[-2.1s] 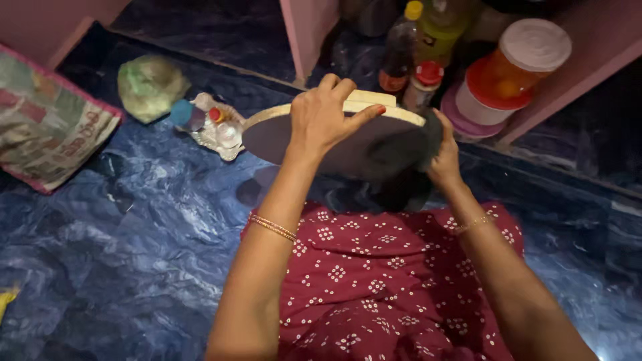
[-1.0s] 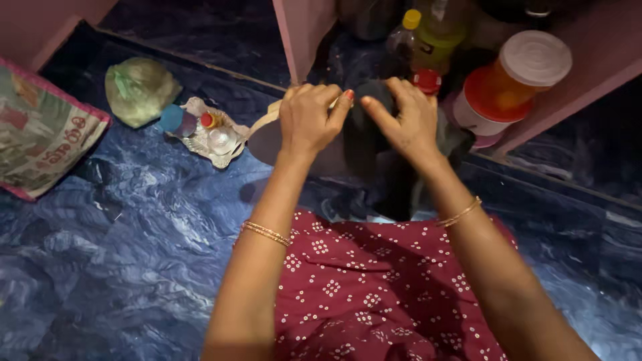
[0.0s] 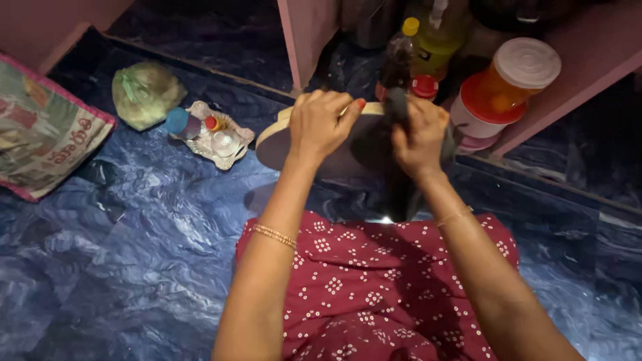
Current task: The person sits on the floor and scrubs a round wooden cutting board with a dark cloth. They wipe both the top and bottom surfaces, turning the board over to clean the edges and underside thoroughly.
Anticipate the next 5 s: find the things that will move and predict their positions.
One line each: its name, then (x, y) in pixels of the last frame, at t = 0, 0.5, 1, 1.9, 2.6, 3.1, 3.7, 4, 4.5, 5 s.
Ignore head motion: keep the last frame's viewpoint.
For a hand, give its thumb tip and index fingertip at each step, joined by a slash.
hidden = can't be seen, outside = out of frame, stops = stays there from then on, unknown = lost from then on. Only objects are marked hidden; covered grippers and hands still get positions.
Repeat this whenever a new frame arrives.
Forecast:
round wooden cutting board: (349, 142) (347, 147) (346, 147) (336, 139) (343, 137) (352, 136) (340, 136) (341, 140) (336, 142) (342, 142)
dark cloth: (403, 152) (411, 156) (405, 160) (382, 133) (400, 171) (417, 150) (405, 142) (398, 137) (397, 137) (404, 146)
left hand: (362, 104)/(349, 110) (360, 106)/(342, 116) (343, 155)/(329, 141) (344, 118)/(322, 111) (326, 124)/(302, 121) (298, 149)/(284, 139) (379, 90)/(359, 65) (376, 99)/(348, 56) (366, 115)/(331, 51) (361, 111)/(344, 80)
right hand: (396, 127)/(406, 101) (406, 135)/(409, 107) (416, 146)/(424, 128) (378, 105)/(386, 85) (417, 129)/(413, 118) (440, 97)/(436, 90) (387, 103)/(399, 76) (375, 95)/(378, 72) (382, 71)/(378, 75) (424, 86)/(433, 76)

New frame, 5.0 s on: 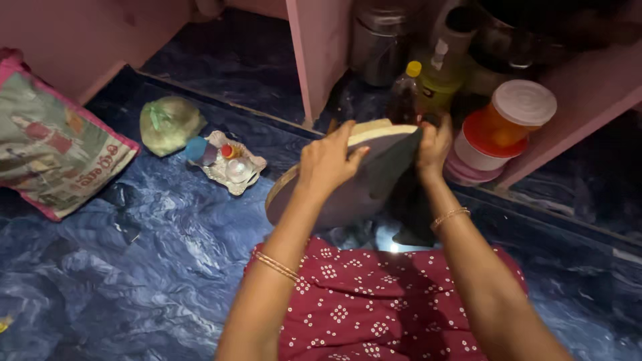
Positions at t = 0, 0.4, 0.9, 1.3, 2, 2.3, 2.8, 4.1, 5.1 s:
round wooden cutting board: (349, 178) (348, 177) (349, 173) (354, 174) (351, 186) (357, 178) (366, 176) (382, 169) (402, 177)
dark cloth: (409, 180) (402, 192) (396, 190) (399, 178) (406, 209) (411, 199) (427, 185) (394, 229) (441, 193)
left hand: (366, 149)/(351, 121) (350, 134)/(334, 118) (345, 127)/(334, 118) (350, 131)/(339, 120) (338, 162)/(323, 132) (318, 178)/(302, 153) (364, 156)/(353, 134) (354, 135)/(351, 126) (393, 156)/(387, 136)
right hand: (427, 126)/(436, 116) (373, 158)/(392, 153) (385, 160)/(402, 149) (403, 144)/(423, 134) (426, 171)/(423, 161) (433, 149)/(438, 137) (430, 126)/(438, 107) (333, 257)/(353, 231) (448, 155)/(453, 150)

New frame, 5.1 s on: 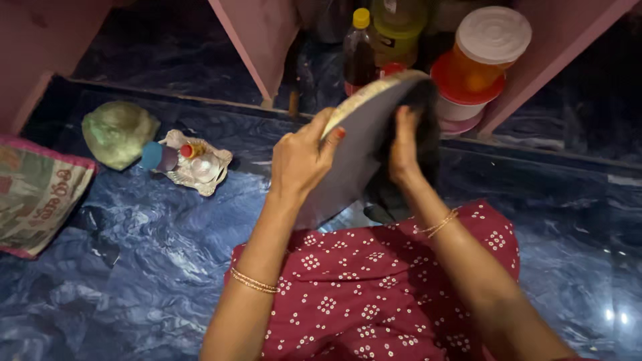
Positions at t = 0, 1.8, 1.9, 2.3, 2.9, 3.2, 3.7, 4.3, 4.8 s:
round wooden cutting board: (356, 150) (286, 209) (287, 205) (285, 206) (292, 203) (308, 202) (313, 205) (312, 204) (309, 200)
dark cloth: (413, 150) (368, 190) (347, 212) (333, 201) (346, 190) (348, 169) (336, 156) (349, 165) (363, 172)
left hand: (340, 130)/(330, 107) (244, 196)/(228, 156) (239, 188)/(232, 154) (206, 184)/(233, 161) (229, 181)/(242, 157) (282, 196)/(258, 159) (295, 205)/(270, 160) (296, 211)/(271, 164) (298, 214)/(271, 163)
right hand: (412, 109)/(420, 101) (380, 180)/(386, 167) (314, 246)/(322, 235) (283, 246)/(282, 226) (296, 199)/(300, 184) (313, 149)/(311, 140) (295, 108)/(300, 108) (312, 106)/(303, 107) (323, 113)/(319, 115)

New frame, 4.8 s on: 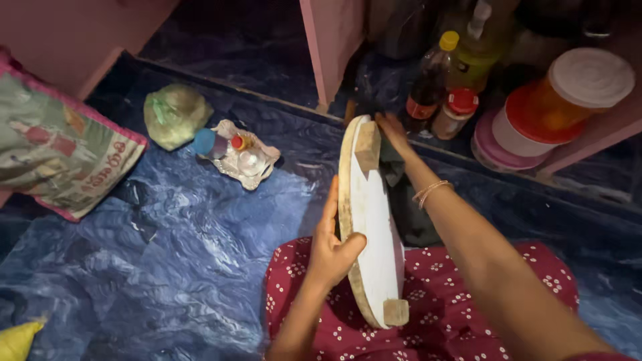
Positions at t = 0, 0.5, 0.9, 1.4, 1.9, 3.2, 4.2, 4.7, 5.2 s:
round wooden cutting board: (371, 223) (371, 218) (364, 216) (370, 216) (375, 217) (398, 174) (384, 190) (372, 186) (371, 200)
dark cloth: (406, 191) (405, 190) (411, 212) (410, 197) (430, 195) (504, 176) (422, 187) (427, 171) (408, 161)
left hand: (358, 235)/(336, 176) (351, 231)/(330, 174) (341, 219)/(313, 169) (337, 210)/(311, 166) (344, 234)/(320, 180) (345, 185)/(337, 166) (352, 156)/(325, 136) (370, 160)/(347, 127) (385, 168)/(363, 134)
right hand: (375, 124)/(370, 125) (379, 145)/(378, 138) (381, 241)/(377, 210) (368, 199)/(368, 173) (418, 153)/(422, 140) (473, 78)/(478, 98) (353, 196)/(347, 160) (375, 162)/(392, 129) (400, 123)/(416, 99)

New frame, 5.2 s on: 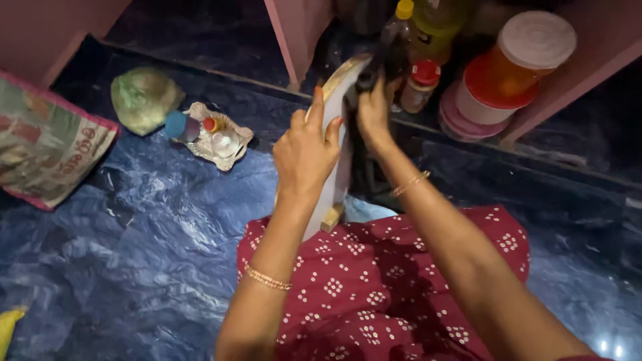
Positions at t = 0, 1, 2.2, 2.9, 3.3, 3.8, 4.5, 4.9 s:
round wooden cutting board: (327, 150) (341, 155) (317, 135) (325, 137) (337, 130) (346, 133) (334, 148) (321, 143)
dark cloth: (371, 125) (374, 171) (365, 166) (373, 124) (376, 147) (384, 145) (397, 165) (393, 155)
left hand: (338, 120)/(316, 88) (340, 112)/(325, 85) (291, 93)/(268, 69) (352, 97)/(329, 65) (342, 102)/(321, 69) (351, 119)/(330, 82) (326, 147)/(296, 104) (286, 168)/(241, 136)
right hand: (361, 88)/(375, 64) (324, 165)/(339, 124) (319, 168)/(323, 140) (361, 87)/(385, 63) (347, 146)/(360, 117) (393, 109)/(389, 98) (392, 116)/(411, 88) (383, 104)/(404, 83)

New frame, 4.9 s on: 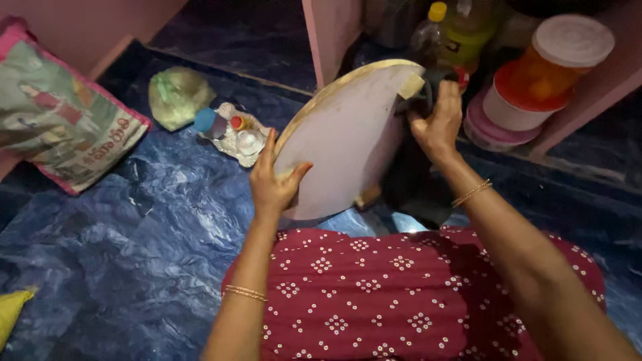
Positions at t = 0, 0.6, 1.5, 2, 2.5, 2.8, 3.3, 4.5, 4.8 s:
round wooden cutting board: (347, 142) (334, 151) (336, 160) (332, 159) (335, 156) (335, 156) (341, 150) (340, 147) (335, 148)
dark cloth: (419, 160) (408, 135) (392, 124) (392, 125) (398, 140) (392, 125) (397, 166) (410, 132) (395, 128)
left hand: (311, 164)/(271, 129) (376, 77)/(355, 74) (383, 93)/(355, 91) (379, 92)/(352, 83) (387, 98)/(351, 79) (390, 98)/(351, 77) (367, 84)/(350, 86) (368, 100)/(349, 83) (352, 92)/(346, 82)
right hand: (411, 109)/(434, 88) (390, 130)/(404, 96) (381, 107)/(383, 83) (375, 102)/(389, 82) (380, 110)/(383, 91) (390, 84)/(396, 71) (360, 168)/(355, 159) (417, 109)/(408, 93) (388, 120)/(372, 107)

